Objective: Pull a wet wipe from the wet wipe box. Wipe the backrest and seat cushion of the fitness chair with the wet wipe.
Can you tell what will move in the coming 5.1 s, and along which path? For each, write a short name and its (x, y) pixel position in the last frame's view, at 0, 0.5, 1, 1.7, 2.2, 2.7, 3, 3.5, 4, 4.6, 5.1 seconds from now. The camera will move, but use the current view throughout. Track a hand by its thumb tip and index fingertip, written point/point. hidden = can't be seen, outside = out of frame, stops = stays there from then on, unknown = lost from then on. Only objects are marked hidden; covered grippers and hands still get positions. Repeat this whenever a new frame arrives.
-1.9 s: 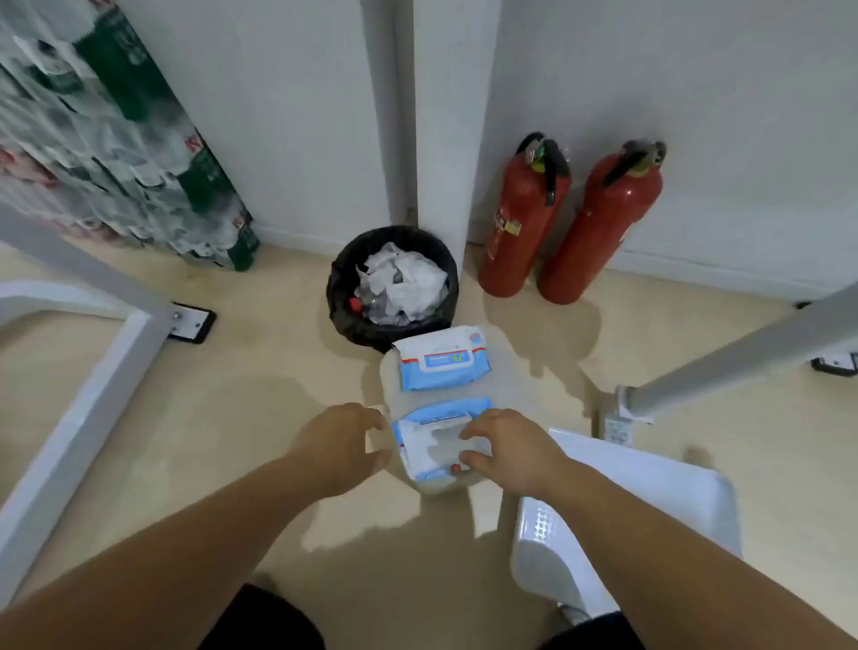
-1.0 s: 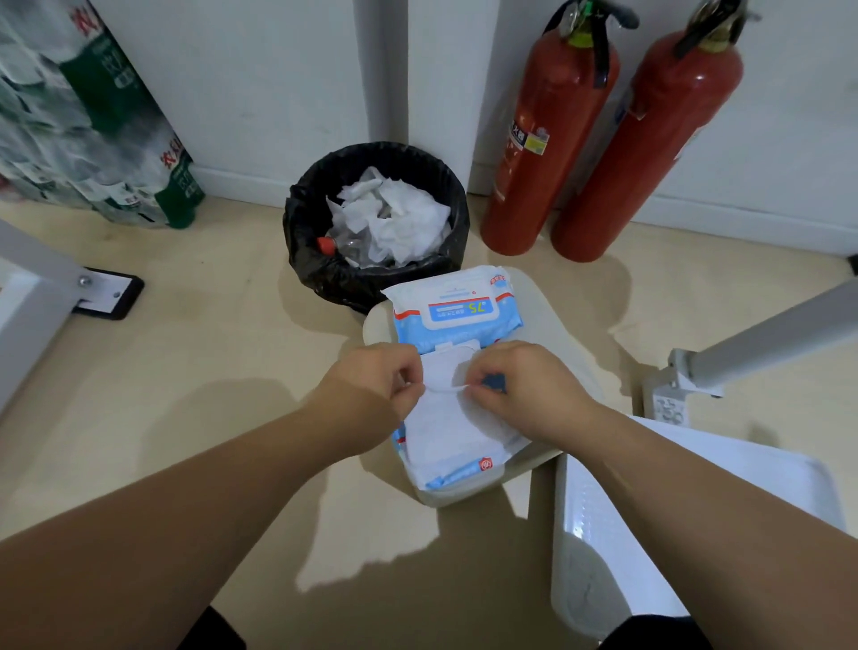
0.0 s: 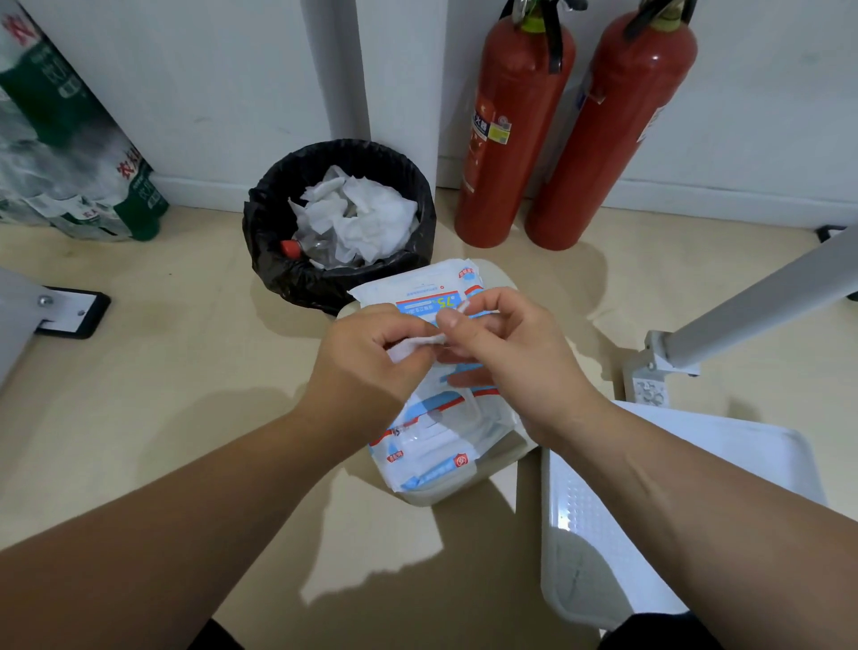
white wet wipe: (418, 346) (451, 343) (457, 346) (428, 328) (429, 331) (465, 309) (444, 313) (357, 291) (362, 336) (345, 281) hidden
white wet wipe: hidden hidden hidden hidden hidden hidden hidden (535, 330) (444, 413) stops
left hand: (424, 344)/(446, 340) (456, 369)/(436, 334) (425, 342)/(418, 340) (394, 294)/(381, 312) (423, 296)/(412, 314) (418, 296)/(408, 312) (346, 274)/(340, 292) (332, 260)/(326, 278) (343, 287)/(328, 307) (330, 247)/(324, 261) unknown
right hand: (443, 316)/(458, 321) (474, 318)/(476, 299) (481, 329)/(475, 322) (473, 321)/(484, 340) (459, 311)/(465, 300) (514, 305)/(500, 328) (544, 292)/(525, 293) (535, 307)/(522, 321) (453, 386)/(465, 359) (415, 312)/(436, 265) unknown

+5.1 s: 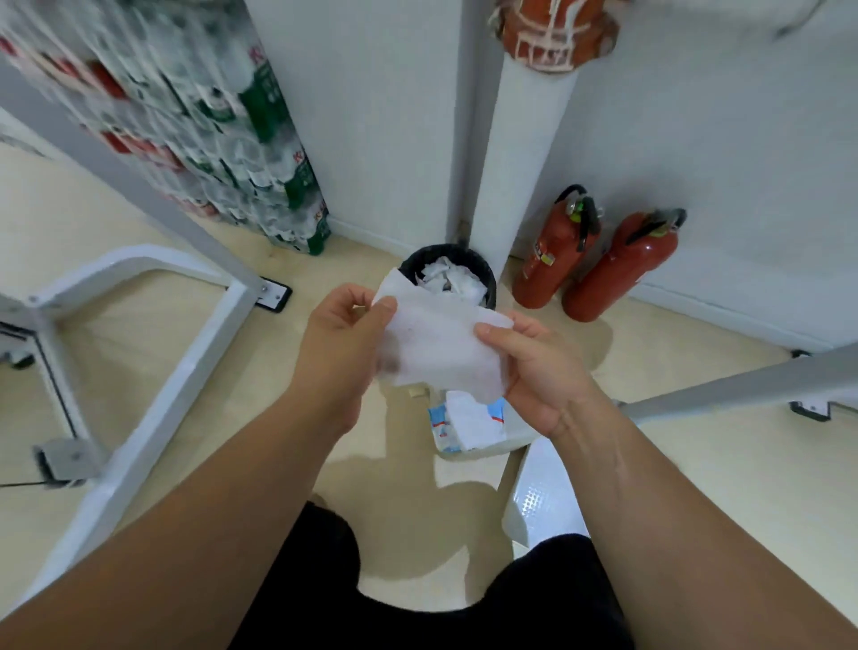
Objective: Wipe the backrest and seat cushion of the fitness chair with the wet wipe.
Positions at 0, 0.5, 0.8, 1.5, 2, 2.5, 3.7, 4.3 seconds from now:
white wet wipe: (440, 343) outside hidden hidden hidden hidden hidden hidden
right hand: (473, 335)/(466, 324) (315, 620)/(323, 588) unknown

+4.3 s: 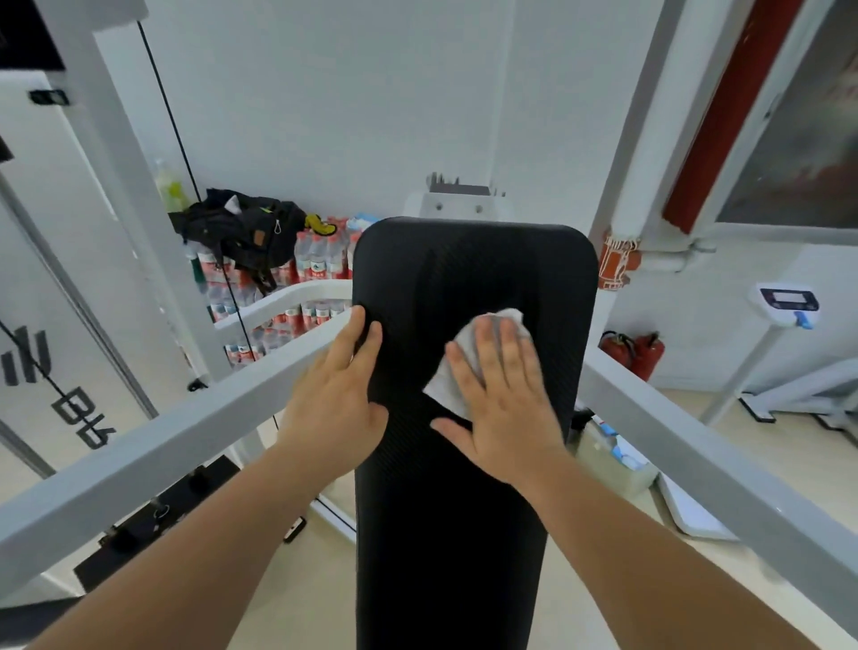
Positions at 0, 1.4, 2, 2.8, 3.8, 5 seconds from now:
white wet wipe: (476, 359) (519, 243) (409, 307) (369, 375) (551, 317) (555, 424)
left hand: (380, 397)/(374, 318) (364, 394)/(375, 314) (352, 503)/(358, 421) (344, 570)/(353, 490) (387, 472)/(395, 402) (431, 487)/(459, 415)
right hand: (436, 413)/(462, 334) (468, 259)/(525, 215) (396, 378)/(373, 300) (347, 471)/(349, 391) (484, 360)/(547, 293) (524, 419)/(575, 399)

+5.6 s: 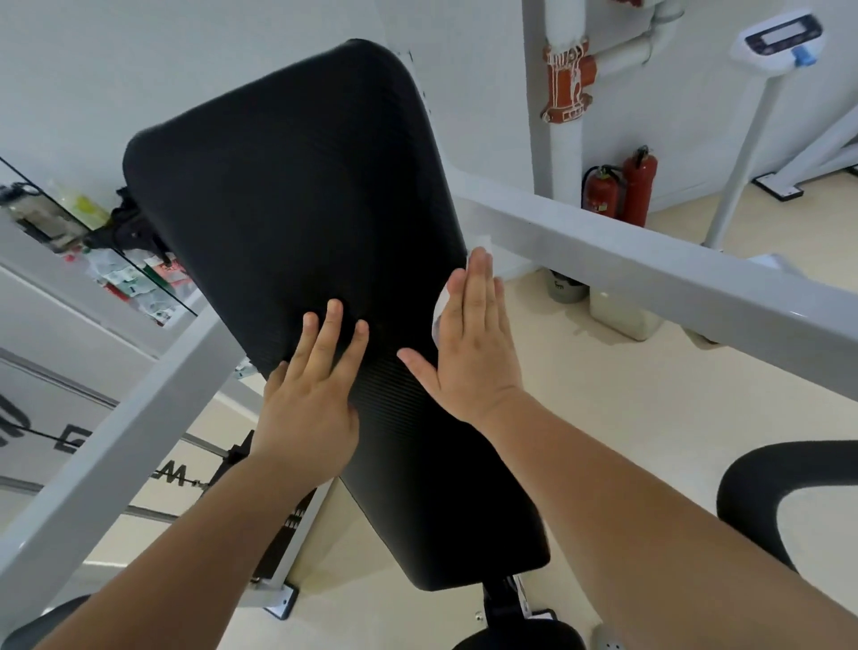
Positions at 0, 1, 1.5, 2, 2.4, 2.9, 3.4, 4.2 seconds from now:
white wet wipe: (453, 303) (360, 373) (409, 412) (431, 388) (363, 376) (429, 369) (381, 422) (308, 419)
left hand: (343, 405)/(357, 322) (320, 501)/(303, 437) (349, 506)/(330, 438) (376, 491)/(333, 433) (362, 497)/(327, 448) (384, 510)/(342, 466) (412, 546)/(366, 508) (406, 555)/(374, 510)
right hand: (403, 343)/(462, 266) (362, 428)/(328, 366) (404, 465)/(380, 405) (408, 442)/(404, 374) (360, 430)/(327, 366) (372, 407)/(404, 334) (349, 470)/(348, 401) (319, 456)/(281, 398)

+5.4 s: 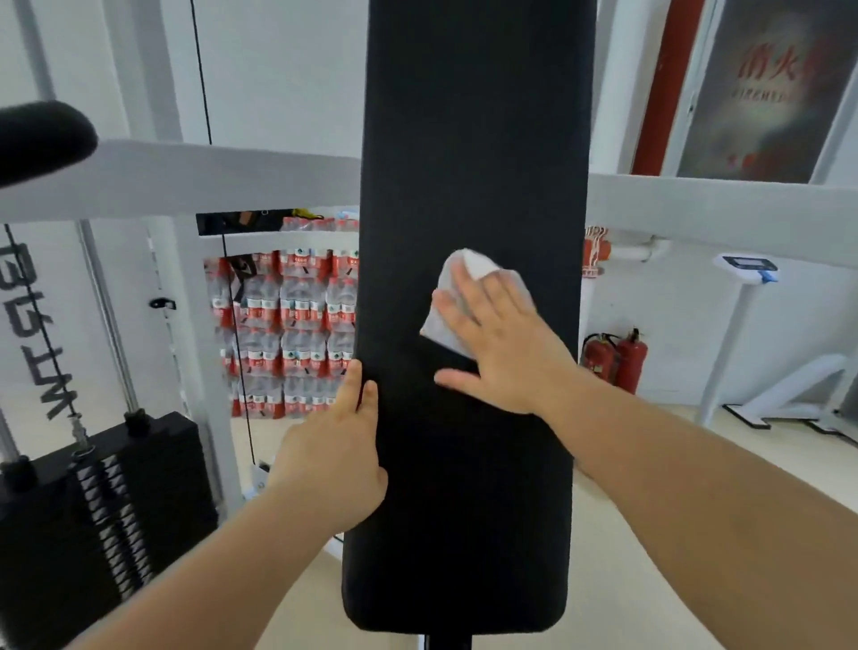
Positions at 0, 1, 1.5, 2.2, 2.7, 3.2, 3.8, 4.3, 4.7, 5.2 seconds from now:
white wet wipe: (473, 303) (560, 369) (559, 291) (545, 438) (544, 419) (475, 332) (422, 425) (376, 381) (365, 359) (359, 364)
left hand: (381, 457)/(372, 372) (461, 388)/(463, 290) (444, 393)/(466, 290) (432, 392)/(460, 292) (445, 413)/(456, 327) (373, 469)/(385, 386) (370, 485)/(380, 396) (396, 549)/(370, 458) (388, 557)/(368, 459) (379, 554)/(368, 463)
right hand: (438, 367)/(445, 283) (520, 405)/(565, 336) (520, 325)/(569, 261) (504, 495)/(543, 416) (482, 480)/(527, 402) (420, 408)/(449, 326) (409, 509)/(389, 417) (370, 452)/(339, 384) (355, 430)/(332, 360) (346, 433)/(353, 384)

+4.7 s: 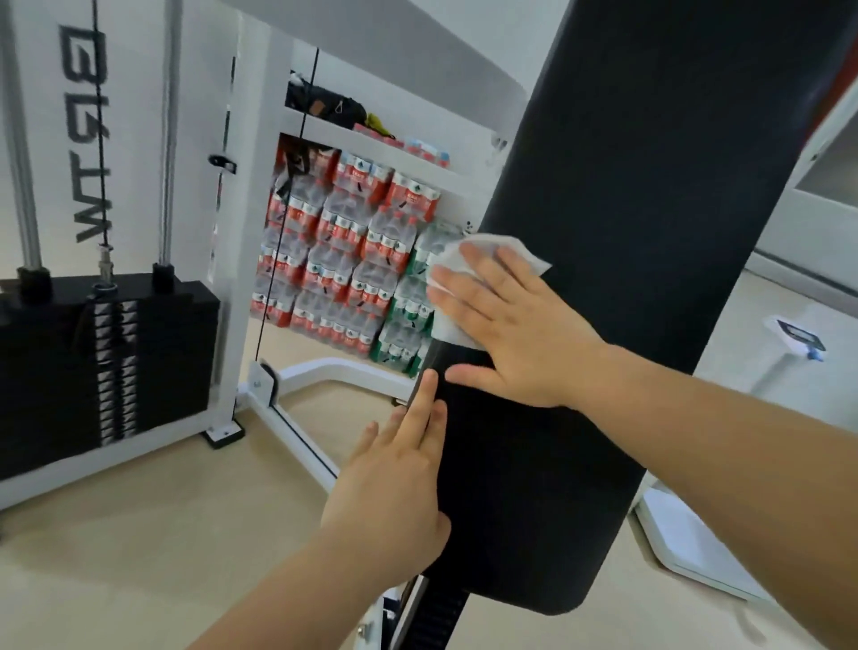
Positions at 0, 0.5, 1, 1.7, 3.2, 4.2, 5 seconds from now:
white wet wipe: (480, 285) (467, 289) (425, 377) (444, 340) (487, 421) (547, 531) (622, 491)
left hand: (440, 497)/(443, 393) (427, 491)/(442, 397) (419, 613)/(390, 512) outside/(382, 552) (373, 635)/(360, 552) (404, 620)/(399, 521) (512, 547)/(526, 429)
right hand: (447, 358)/(438, 276) (435, 357)/(444, 310) (413, 458)/(413, 396) (404, 410)/(439, 346) (428, 488)/(468, 403) (476, 572)/(528, 503) (571, 491)/(645, 470)

